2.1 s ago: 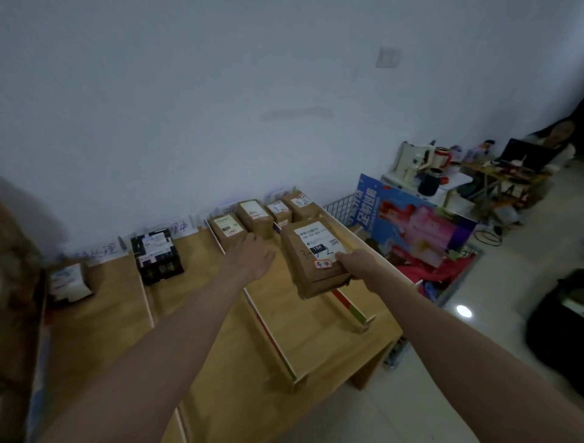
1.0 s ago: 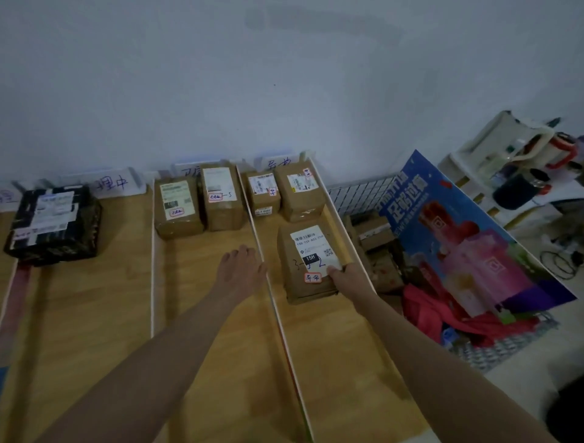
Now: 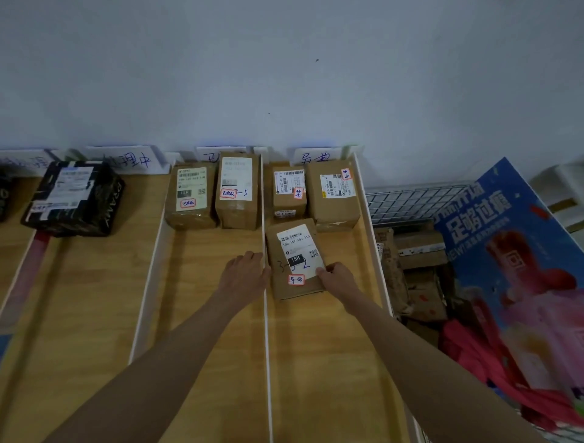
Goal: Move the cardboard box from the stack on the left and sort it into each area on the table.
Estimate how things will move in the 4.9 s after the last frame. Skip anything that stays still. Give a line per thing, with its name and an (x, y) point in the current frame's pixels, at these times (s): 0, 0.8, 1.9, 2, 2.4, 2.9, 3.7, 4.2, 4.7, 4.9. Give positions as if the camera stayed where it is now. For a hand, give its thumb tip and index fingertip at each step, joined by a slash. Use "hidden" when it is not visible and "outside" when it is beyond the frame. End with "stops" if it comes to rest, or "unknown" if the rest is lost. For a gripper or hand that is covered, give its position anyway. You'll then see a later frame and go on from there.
left hand: (266, 262)/(260, 253) (266, 261)/(260, 252) outside outside outside outside outside unknown
right hand: (320, 267)/(326, 272) (317, 259)/(324, 262) outside outside outside outside outside outside outside outside

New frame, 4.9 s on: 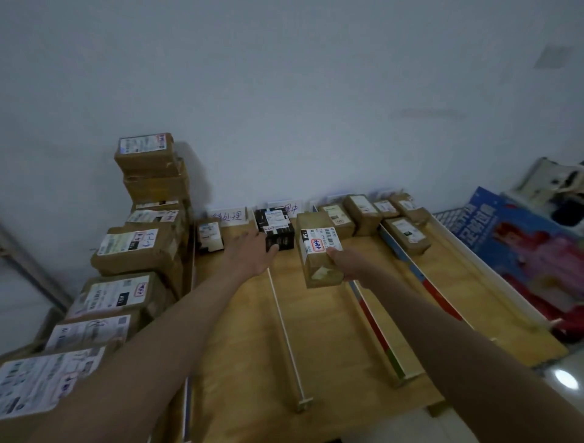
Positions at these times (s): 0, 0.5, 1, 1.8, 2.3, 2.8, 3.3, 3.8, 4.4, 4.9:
narrow taped cardboard box with white label: (319, 248) (338, 239) (326, 234) (310, 230) stops
cardboard box marked 4-1-3: (134, 250) (134, 250) (134, 250) (134, 250) (134, 250) (134, 250) (134, 250) (134, 250) (141, 245) (135, 234)
left hand: (276, 243)/(263, 237) (304, 238)/(292, 237) (298, 234)/(288, 233) (293, 228)/(286, 224) (290, 228)/(283, 221) (280, 214)/(269, 208) (213, 219)/(199, 216) (118, 240)/(104, 234) (114, 242)/(106, 244) (107, 228)/(102, 220)
right hand: (328, 248)/(330, 255) (346, 234)/(346, 244) (333, 229)/(333, 239) (315, 229)/(319, 236) (315, 224)/(318, 227) (308, 207)/(310, 198) (257, 207)/(257, 195) (189, 227)/(199, 216) (156, 234)/(172, 229) (148, 225)/(170, 209)

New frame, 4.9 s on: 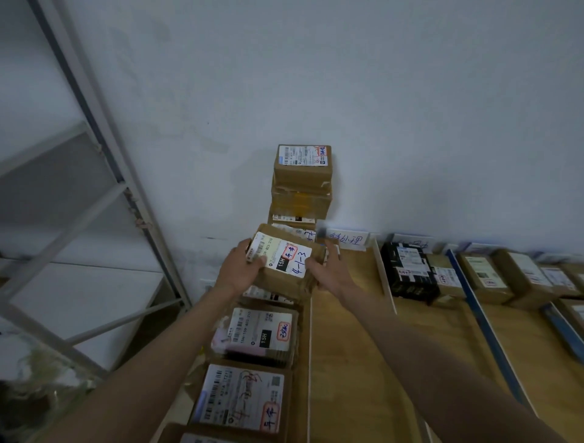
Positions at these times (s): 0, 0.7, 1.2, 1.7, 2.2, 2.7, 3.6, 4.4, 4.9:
cardboard box marked 4-1-3: (283, 260) (340, 258) (409, 302) (554, 361) outside outside outside outside outside
left hand: (265, 254)/(257, 239) (326, 231)/(332, 215) (385, 272)/(372, 252) (524, 333)/(500, 307) outside outside outside outside outside
right hand: (305, 259)/(324, 241) (373, 262)/(367, 272) (449, 308)/(444, 320) outside outside outside outside outside outside

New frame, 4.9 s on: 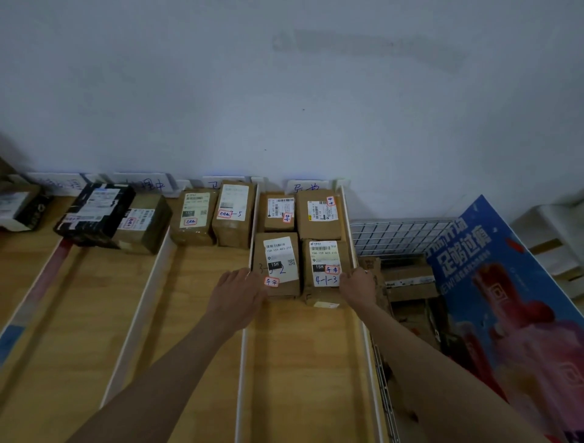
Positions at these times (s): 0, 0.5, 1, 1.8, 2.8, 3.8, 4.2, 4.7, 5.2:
cardboard box with blue-cornered label: hidden hidden outside outside outside outside outside (43, 282) (53, 269)
left hand: (262, 284)/(257, 275) (122, 263)/(116, 237) outside outside outside outside outside outside outside
right hand: (344, 273)/(353, 274) (218, 241)/(234, 213) outside outside outside outside outside (45, 278)/(56, 285) (59, 265)/(71, 269)

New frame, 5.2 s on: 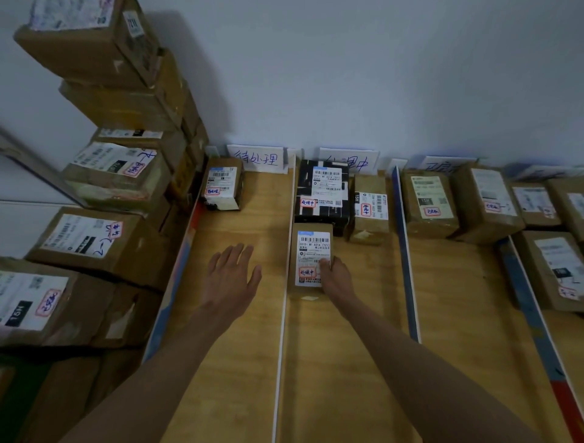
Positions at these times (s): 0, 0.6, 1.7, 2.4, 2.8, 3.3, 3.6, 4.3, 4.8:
taped cardboard box with pink-edged label: (38, 303) (38, 303) (38, 303) (24, 297) outside outside outside (132, 399) outside
left hand: (257, 263)/(249, 241) (251, 259)/(241, 234) outside outside outside outside outside (54, 363)/(110, 314) outside/(328, 425)
right hand: (323, 258)/(322, 260) (334, 249)/(346, 233) (30, 277)/(68, 236) (39, 290)/(68, 268) outside/(8, 227) outside outside (152, 430)/(164, 413) outside

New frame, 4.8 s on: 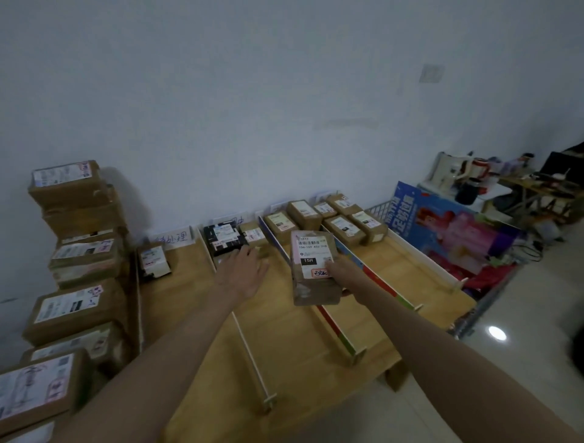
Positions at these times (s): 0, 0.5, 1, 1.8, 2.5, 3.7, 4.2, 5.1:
taped cardboard box with pink-edged label: (315, 267) (369, 270) (344, 244) (303, 247) (297, 248) stops
cardboard box with green tape: (38, 390) (38, 390) (38, 390) (38, 390) (38, 390) (38, 390) (38, 390) (27, 344)
left hand: (267, 259)/(256, 251) (323, 261)/(307, 253) (306, 238)/(295, 236) (285, 246)/(274, 246) (287, 240)/(274, 240) (126, 350)/(96, 353) outside outside
right hand: (327, 262)/(325, 270) (382, 265)/(381, 274) (352, 238)/(352, 249) (312, 246)/(313, 251) (313, 224)/(313, 226) (191, 286)/(189, 277) (77, 331)/(81, 321) (31, 315)/(52, 328)

